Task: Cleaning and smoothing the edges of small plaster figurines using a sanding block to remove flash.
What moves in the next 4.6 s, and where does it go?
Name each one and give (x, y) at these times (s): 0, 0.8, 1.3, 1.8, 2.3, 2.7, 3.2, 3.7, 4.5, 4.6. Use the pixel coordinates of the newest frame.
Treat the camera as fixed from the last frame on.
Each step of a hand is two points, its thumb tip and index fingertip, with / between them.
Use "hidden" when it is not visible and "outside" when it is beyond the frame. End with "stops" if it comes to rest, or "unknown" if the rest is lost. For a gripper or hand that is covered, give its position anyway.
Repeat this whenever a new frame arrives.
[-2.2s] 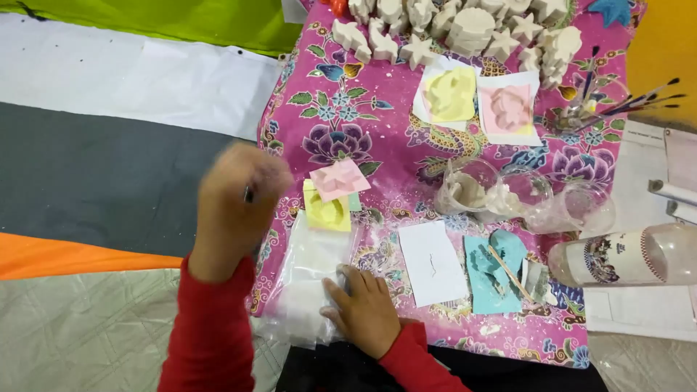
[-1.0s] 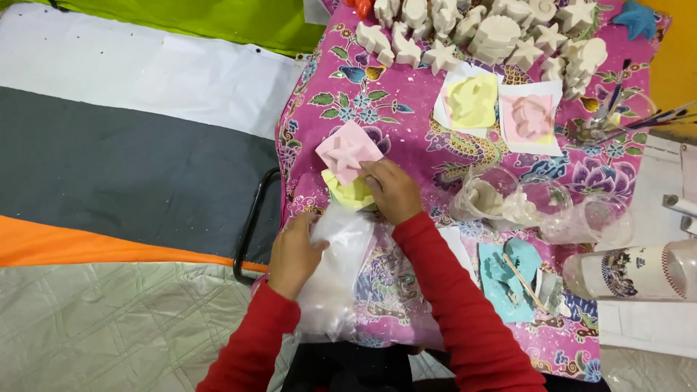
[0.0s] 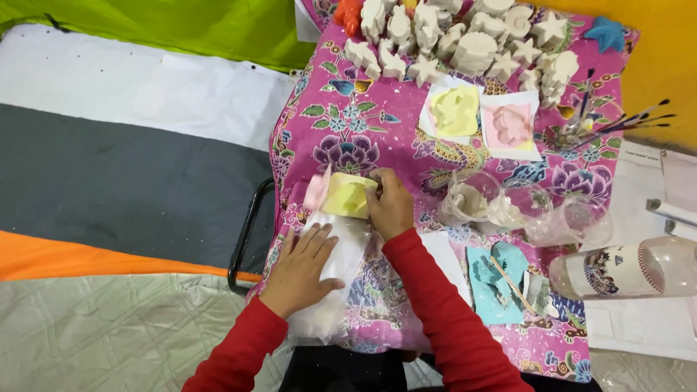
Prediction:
pink starfish mold: (317, 193) (320, 205) (339, 161) (349, 162) stops
yellow silicone mold: (351, 196) (374, 193) (360, 200) stops
mint green mold: hidden (338, 180) (326, 187) stops
stack of plastic bags: (332, 272) (327, 283) (325, 277) (322, 245) stops
wooden craft stick: (511, 283) (511, 283) (511, 283) (511, 283) (511, 283) (511, 283) (511, 283) (508, 278) (503, 269) (506, 269)
left hand: (343, 284)/(336, 242) (330, 261)/(331, 241) (332, 270)/(328, 237) (283, 195)/(279, 220) (370, 181)/(371, 181) (376, 184)/(374, 184) (418, 173)/(423, 170) (405, 195)/(418, 191) (490, 231)/(443, 150) (477, 241)/(441, 162)
right hand: (368, 190)/(373, 176) (337, 204)/(338, 185) (364, 155)/(355, 146) (376, 163)/(374, 145) (407, 245)/(407, 238) (436, 274)/(435, 273) (427, 274)/(429, 276) (479, 259)/(481, 250) (500, 287)/(506, 277) (505, 288)/(512, 276)

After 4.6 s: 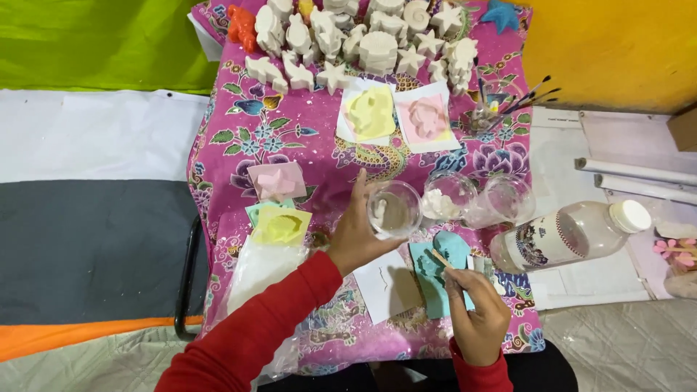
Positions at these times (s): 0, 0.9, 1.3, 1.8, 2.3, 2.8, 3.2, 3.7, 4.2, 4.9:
stack of plastic bags: (261, 278) (261, 278) (261, 278) (261, 278) (261, 278) (267, 306) (252, 320) (252, 335) stops
single clear plastic bag: hidden hidden hidden hidden hidden (291, 306) (313, 311) (321, 310) (333, 322) (342, 327)
clear plastic cup with plaster residue: (393, 210) (370, 258) (393, 205) stops
left hand: (410, 242)/(363, 169) (387, 285)/(353, 228) (404, 228)/(380, 179) (412, 224)/(388, 174) (258, 219)/(248, 234) (266, 300)/(249, 282) (255, 289)/(235, 271) (304, 275)/(293, 247) (330, 301)/(337, 275) (337, 302)/(337, 300)
right hand: (445, 283)/(449, 270) (400, 286)/(408, 286) (408, 246)/(427, 233) (474, 255)/(480, 252) (396, 283)/(387, 278) (290, 282)/(301, 254) (321, 278)/(318, 253) (327, 288)/(347, 233) (351, 301)/(345, 280) (364, 308)/(365, 302)

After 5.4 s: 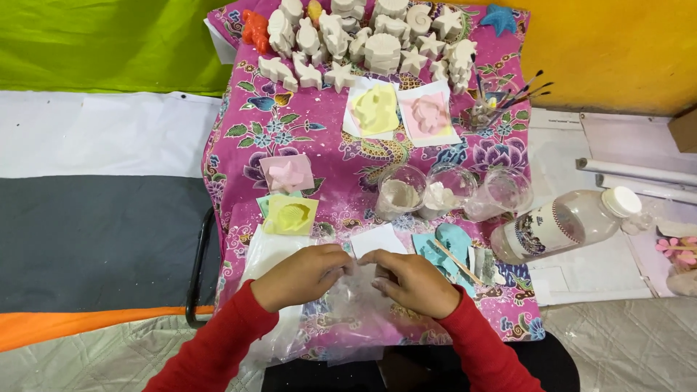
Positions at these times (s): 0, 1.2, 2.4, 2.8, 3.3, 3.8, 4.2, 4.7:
single clear plastic bag: (351, 305) (354, 282) (344, 300) (343, 302) (341, 283) (348, 227) (349, 225) (347, 221)
left hand: (339, 273)/(348, 275) (344, 273)/(352, 237) (354, 273)/(355, 264) (352, 271)/(353, 262) (362, 264)/(367, 233) (343, 219)/(343, 220) (356, 220)/(350, 223) (359, 224)/(353, 225)
right hand: (377, 281)/(364, 266) (394, 267)/(399, 268) (383, 261)/(379, 261) (380, 274)/(381, 262) (388, 17)/(384, 7) (353, 1)/outside (307, 51)/(303, 25) (309, 45)/(293, 16)

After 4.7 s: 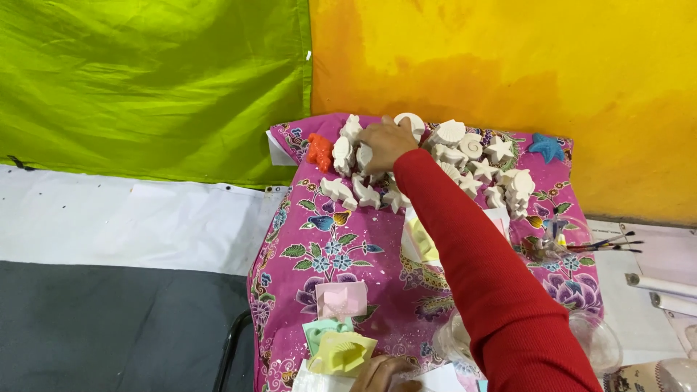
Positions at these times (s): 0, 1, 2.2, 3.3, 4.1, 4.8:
single clear plastic bag: (414, 377) outside stops
small white plaster figurine: hidden (415, 365) (399, 358) (409, 364) (403, 361) (403, 362)
left hand: (430, 386)/(422, 385) (412, 372)/(413, 353) (392, 353)/(391, 335) (404, 362)/(400, 355) (394, 359)/(394, 342) (401, 362)/(396, 339)
right hand: (369, 172)/(356, 145) outside/(411, 352) outside outside outside outside

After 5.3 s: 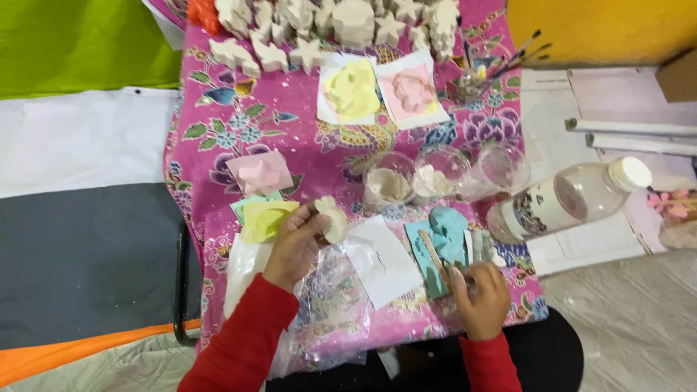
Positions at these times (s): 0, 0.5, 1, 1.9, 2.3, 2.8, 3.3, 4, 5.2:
small white plaster figurine: (331, 219) (336, 225) (336, 224) (338, 221) (336, 224) (326, 217) (317, 214) (317, 211) (351, 254)
small gray sanding pad: (479, 246) (476, 249) (470, 246) (471, 244) (471, 244) (471, 244) hidden hidden (409, 243)
left hand: (327, 217)/(325, 207) (334, 220)/(335, 210) (331, 221)/(333, 207) (338, 225)/(339, 209) (334, 226)/(335, 208) (326, 221)/(324, 197) (314, 217)/(314, 194) (320, 220)/(312, 191) (349, 270)/(362, 234)
right hand: (455, 271)/(462, 274) (463, 259)/(473, 251) (463, 261)/(471, 246) (525, 166)/(530, 164) (492, 63)/(502, 62) (489, 138)/(497, 148) (433, 236)/(431, 237) (457, 241)/(453, 237) (435, 258)/(433, 241)

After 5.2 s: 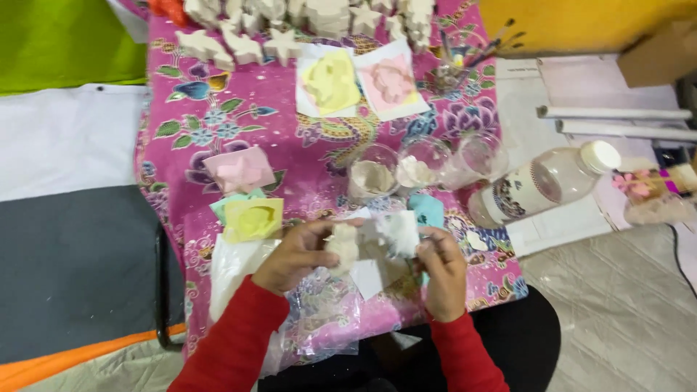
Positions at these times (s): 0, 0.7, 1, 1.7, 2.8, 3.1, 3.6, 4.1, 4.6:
small white plaster figurine: (342, 247) (357, 262) (357, 260) (344, 231) (338, 233) stops
small gray sanding pad: (397, 233) (380, 247) (382, 245) (390, 239) (367, 240) (367, 239) (366, 239) (354, 244) (355, 248)
left hand: (342, 263)/(352, 226) (354, 274)/(366, 241) (352, 271)/(364, 241) (343, 237)/(350, 212) (340, 241)/(344, 207) (339, 242)/(345, 209) (339, 243)/(345, 211) (337, 238)/(338, 202) (340, 239)/(339, 202)
right hand: (424, 246)/(421, 230) (377, 261)/(387, 241) (379, 251)/(383, 246) (389, 244)/(388, 224) (380, 243)/(356, 228) (385, 240)/(356, 230) (377, 237)/(354, 231) (366, 240)/(344, 228) (370, 247)/(346, 234)

